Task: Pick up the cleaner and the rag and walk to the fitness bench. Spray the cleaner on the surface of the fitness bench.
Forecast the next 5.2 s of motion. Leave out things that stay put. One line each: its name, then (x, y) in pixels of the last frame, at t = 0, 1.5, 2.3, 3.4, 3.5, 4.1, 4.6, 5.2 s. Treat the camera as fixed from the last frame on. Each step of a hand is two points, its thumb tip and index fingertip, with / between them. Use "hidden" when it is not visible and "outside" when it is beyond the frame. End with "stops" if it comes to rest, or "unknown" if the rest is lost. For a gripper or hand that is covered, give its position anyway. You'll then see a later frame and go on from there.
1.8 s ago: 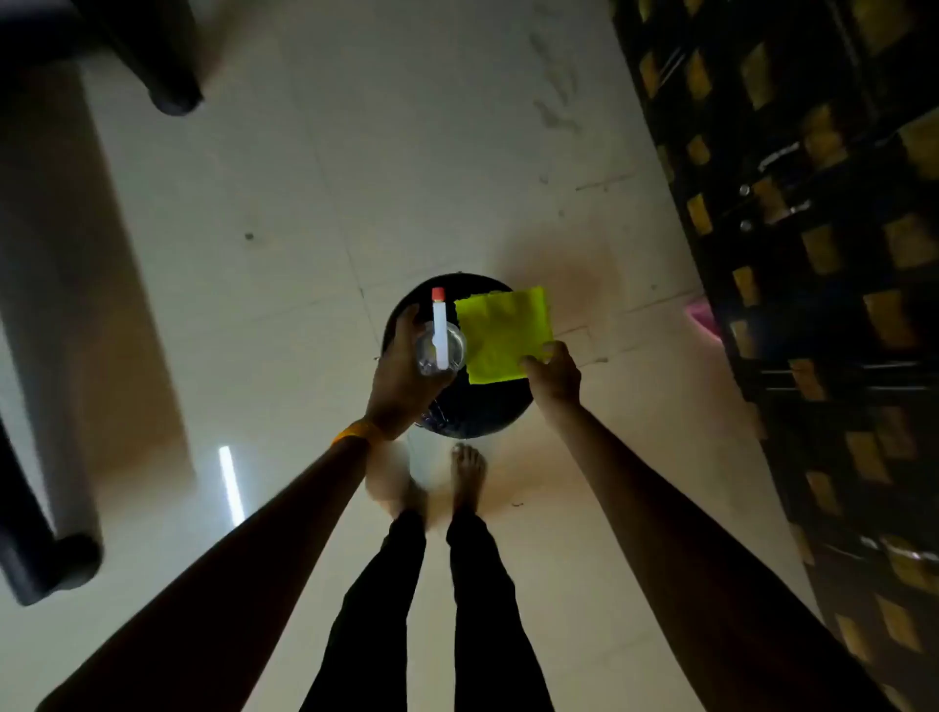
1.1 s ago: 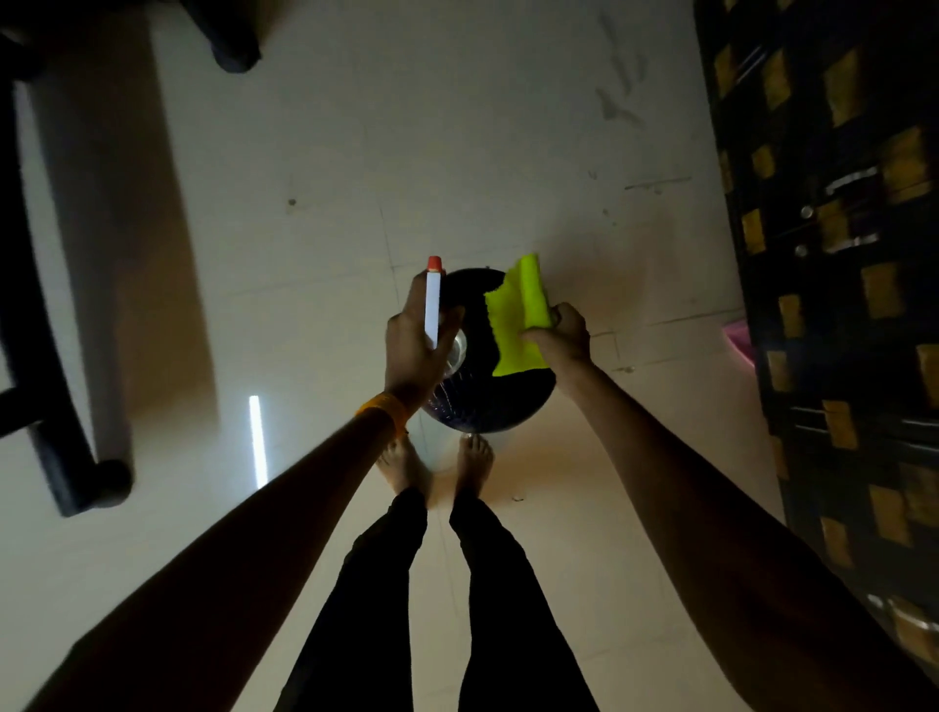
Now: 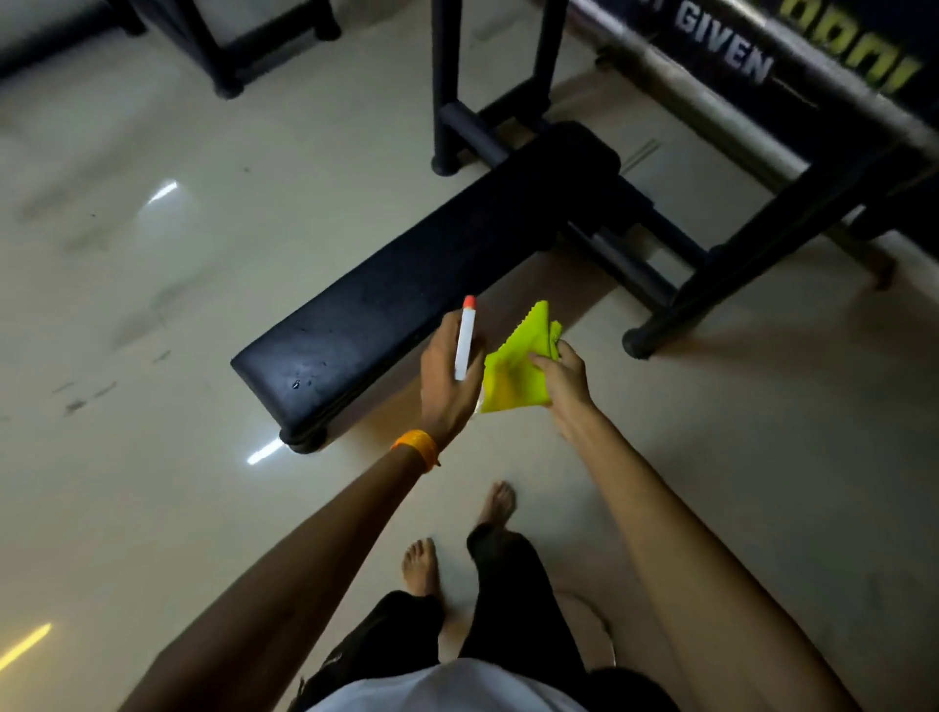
clear spray bottle with white and orange trigger: (464, 367) (459, 257) (396, 368) (413, 367) (415, 364) (432, 343) (436, 293) (441, 236)
yellow-green rag: (521, 364) (463, 234) (455, 230) (455, 230) (455, 230) (455, 230) (459, 230) (461, 223)
left hand: (483, 339)/(480, 325) (448, 220)/(448, 227) (356, 346)/(369, 352) (377, 337)/(395, 347) (381, 333)/(398, 343) (405, 306)/(419, 321) (420, 258)/(425, 265) (437, 200)/(431, 207)
right hand: (527, 359)/(530, 342) (483, 221)/(478, 205) (375, 336)/(345, 308) (391, 317)/(368, 287) (393, 315)/(370, 286) (410, 296)/(390, 269) (444, 248)/(436, 234) (476, 220)/(481, 213)

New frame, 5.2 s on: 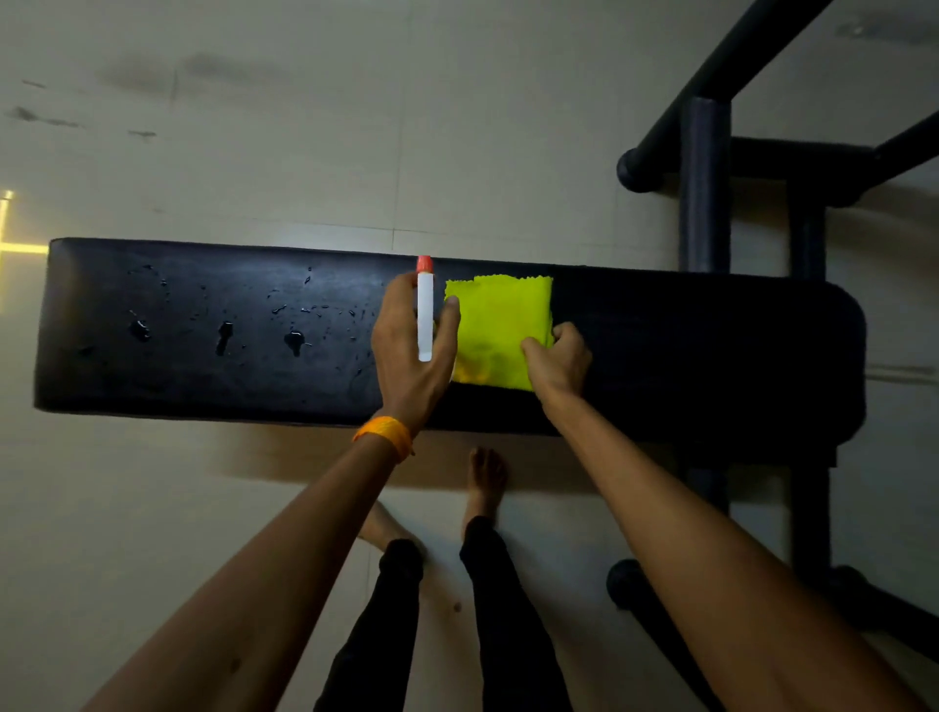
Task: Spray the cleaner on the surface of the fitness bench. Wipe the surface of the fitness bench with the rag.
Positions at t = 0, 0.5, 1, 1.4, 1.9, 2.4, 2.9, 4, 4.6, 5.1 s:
clear spray bottle with white and orange trigger: (425, 341) (482, 330) stops
yellow-green rag: (499, 329) (553, 335) (457, 396) (283, 385) (225, 259) (242, 320) (216, 342) (220, 347) (216, 307) (179, 351)
left hand: (448, 296)/(434, 294) (518, 293)/(489, 268) (447, 383)/(449, 414) (275, 380)/(252, 422) (210, 245)/(225, 227) (127, 309)/(132, 293) (103, 302)/(96, 259) stops
right hand: (526, 344)/(543, 342) (562, 345)/(596, 294) (437, 390)/(454, 375) (321, 412)/(314, 376) (255, 351)/(230, 298) (222, 337)/(225, 321) (190, 360)/(201, 313) (184, 363)/(206, 319) (186, 270)/(213, 234) (148, 360)/(165, 314)

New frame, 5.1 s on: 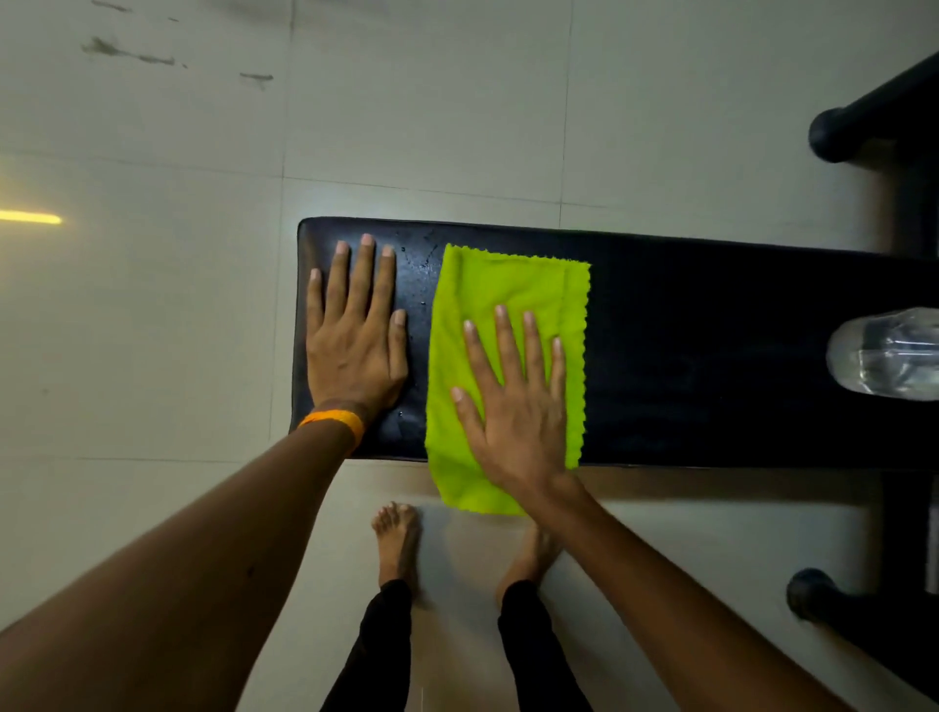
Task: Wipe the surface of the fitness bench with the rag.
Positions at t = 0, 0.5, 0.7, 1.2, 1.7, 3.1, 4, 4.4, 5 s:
yellow-green rag: (508, 377) (523, 312) (506, 385) (517, 344) (494, 351) (416, 356) (382, 362) (451, 377) (520, 311)
left hand: (394, 309)/(377, 247) (392, 308)/(376, 247) (393, 309)/(376, 247) (395, 309)/(378, 247) (393, 308)/(376, 247) (459, 376)/(427, 307) (431, 394)/(409, 329) (499, 384)/(484, 320) (565, 292)/(550, 232)
right hand: (457, 388)/(474, 325) (494, 264)/(502, 217) (466, 404)/(479, 341) (484, 330)/(497, 267) (446, 342)/(472, 280) (523, 319)/(560, 263) (495, 337)/(518, 280) (538, 340)/(559, 285) (605, 337)/(626, 285)

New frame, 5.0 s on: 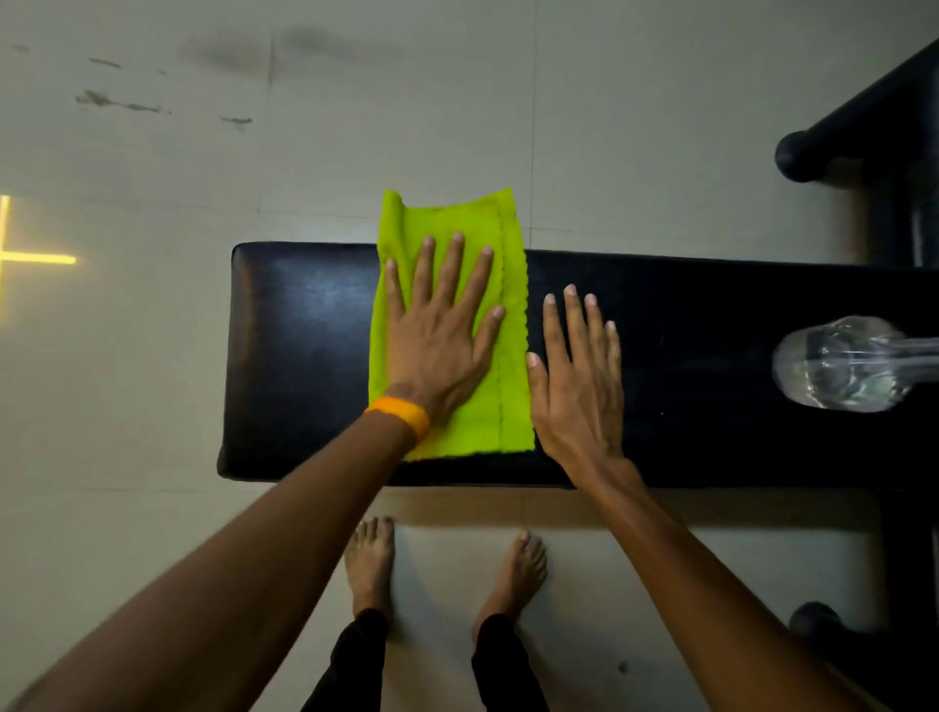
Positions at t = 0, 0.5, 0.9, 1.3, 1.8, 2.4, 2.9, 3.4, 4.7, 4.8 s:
yellow-green rag: (452, 327) (496, 340) (515, 369) (525, 372) (632, 370) (685, 381) (688, 383) (686, 353) (651, 371) (624, 384)
left hand: (495, 307)/(479, 249) (546, 315)/(525, 256) (562, 379)/(552, 317) (451, 340)/(436, 281) (472, 347)/(452, 285) (579, 324)/(580, 260) (579, 325)/(579, 263) (576, 324)/(577, 261) (528, 364)/(521, 296) (528, 364)/(521, 296)
right hand: (537, 352)/(558, 299) (581, 344)/(602, 296) (599, 353)/(614, 305) (483, 338)/(507, 282) (592, 338)/(625, 282) (650, 354)/(697, 305) (635, 390)/(662, 327) (641, 306)/(669, 249) (621, 334)/(670, 291) (575, 364)/(607, 303)

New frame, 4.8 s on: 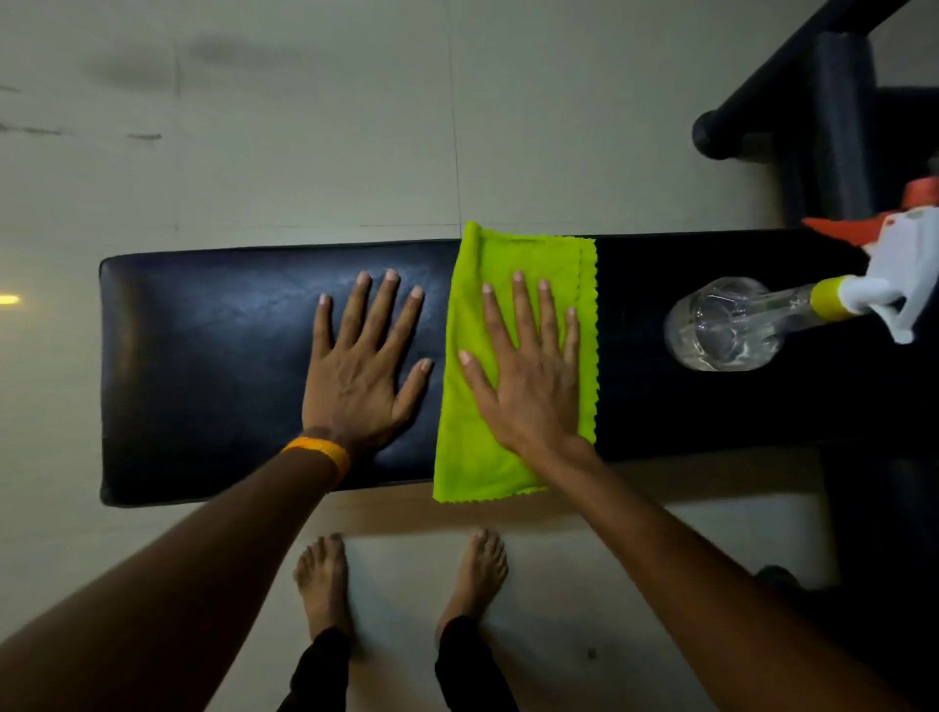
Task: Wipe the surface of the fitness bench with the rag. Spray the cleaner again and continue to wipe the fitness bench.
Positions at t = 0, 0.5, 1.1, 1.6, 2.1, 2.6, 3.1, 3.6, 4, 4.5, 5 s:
clear spray bottle with white and orange trigger: (767, 313) (767, 313) (767, 313) (767, 313) (767, 313) (767, 313) (767, 313) (755, 301) (796, 356) (691, 493) (816, 492)
yellow-green rag: (519, 367) (550, 343) (438, 352) (307, 381) (438, 370) (564, 365) (562, 373) (551, 365) (560, 369) (551, 368) (554, 349)
left hand: (423, 357)/(408, 289) (424, 355)/(409, 289) (233, 344)/(202, 286) (216, 348)/(200, 289) (240, 347)/(214, 290) (417, 367)/(399, 309) (561, 361)/(525, 302) (605, 346)/(573, 301) (626, 343)/(590, 304) (639, 366)/(612, 304) (767, 384)/(748, 312)
right hand: (468, 352)/(495, 288) (502, 325)/(515, 262) (400, 311)/(448, 265) (249, 377)/(259, 313) (396, 386)/(410, 322) (537, 350)/(565, 299) (620, 366)/(613, 342) (802, 239)/(820, 269) (906, 278)/(892, 270) (729, 422)/(732, 438) (876, 426)/(880, 448)

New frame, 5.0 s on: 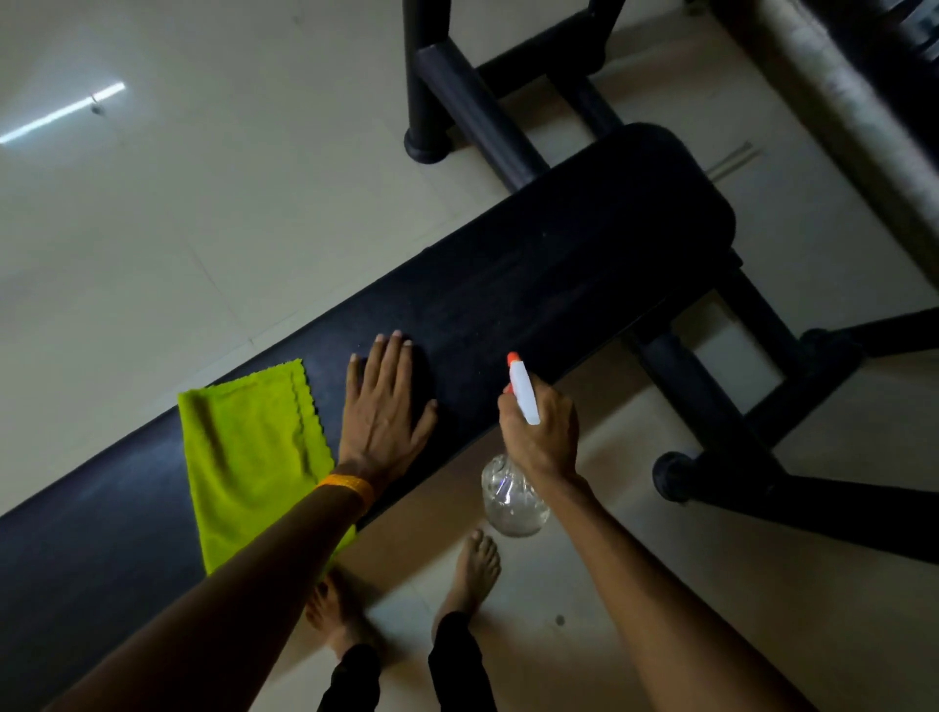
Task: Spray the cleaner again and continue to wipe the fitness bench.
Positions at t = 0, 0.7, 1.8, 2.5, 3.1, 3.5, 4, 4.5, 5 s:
clear spray bottle with white and orange trigger: (518, 455) (595, 385) (510, 434) (67, 596) (28, 598) (28, 598) (28, 598) (28, 598) hidden
yellow-green rag: (261, 473) (261, 473) (261, 473) (261, 473) (261, 473) (268, 478) (314, 429) (528, 319) (558, 269)
left hand: (433, 400)/(402, 347) (524, 328)/(479, 272) (426, 411)/(388, 360) (52, 696)/outside (63, 704)/(44, 702) (208, 574)/(195, 572) (270, 449)/(274, 436) (454, 268)/(470, 262) (480, 272)/(465, 224)
right hand: (507, 394)/(512, 412) (609, 321)/(607, 334) (492, 394)/(492, 382) outside (11, 641)/(1, 543) (220, 495)/(185, 489) (386, 432)/(379, 413) (580, 315)/(579, 298) (522, 297)/(525, 295)

